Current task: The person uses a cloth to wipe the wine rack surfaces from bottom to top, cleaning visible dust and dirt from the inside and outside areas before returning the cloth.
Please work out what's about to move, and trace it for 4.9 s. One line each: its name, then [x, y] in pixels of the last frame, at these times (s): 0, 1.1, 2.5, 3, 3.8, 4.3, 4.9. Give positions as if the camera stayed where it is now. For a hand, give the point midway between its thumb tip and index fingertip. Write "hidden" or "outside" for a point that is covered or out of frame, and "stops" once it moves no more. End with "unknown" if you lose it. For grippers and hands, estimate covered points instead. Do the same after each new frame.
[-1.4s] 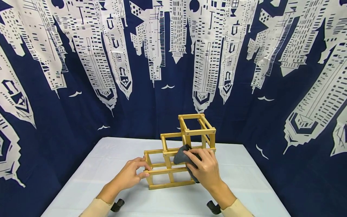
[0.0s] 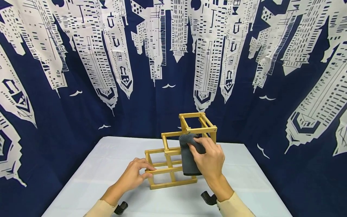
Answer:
dark gray cloth: [190, 154] [209, 158] [213, 156] [218, 144] [197, 138] [213, 140] [229, 153]
left hand: [158, 172] [156, 170] [155, 171] [155, 171] [155, 170] [155, 171] [161, 157]
right hand: [196, 142] [215, 147] [220, 145] [226, 137] [202, 131] [220, 131] [236, 141]

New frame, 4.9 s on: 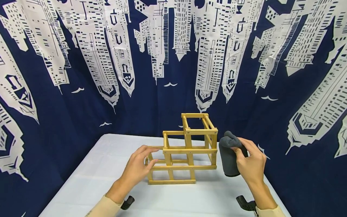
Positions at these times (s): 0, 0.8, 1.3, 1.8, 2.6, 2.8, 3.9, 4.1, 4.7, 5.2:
wooden wine rack: [187, 151] [186, 151] [182, 152] [181, 153] [179, 153] [177, 153] [169, 152] stops
dark gray cloth: [230, 153] [233, 166] [230, 167] [227, 169] [222, 170] [219, 170] [165, 184] [163, 186] [181, 183] [187, 162]
left hand: [162, 156] [176, 150] [165, 146] [172, 142] [196, 145] [189, 144] [165, 141] stops
right hand: [237, 142] [240, 154] [236, 156] [233, 157] [229, 159] [227, 159] [164, 181] [162, 185] [179, 185] [191, 162]

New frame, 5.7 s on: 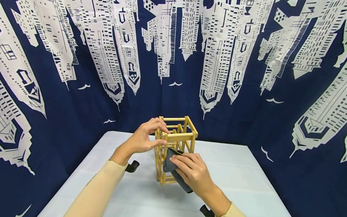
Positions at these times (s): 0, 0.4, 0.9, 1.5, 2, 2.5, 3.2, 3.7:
dark gray cloth: [175, 167] [171, 164] [171, 154] [200, 152] [195, 169] [196, 186] [202, 184] [219, 172]
left hand: [171, 139] [170, 136] [168, 132] [171, 137] [172, 137] [170, 135] [167, 132] [167, 131]
right hand: [176, 162] [172, 153] [175, 138] [204, 139] [198, 161] [195, 178] [200, 177] [219, 165]

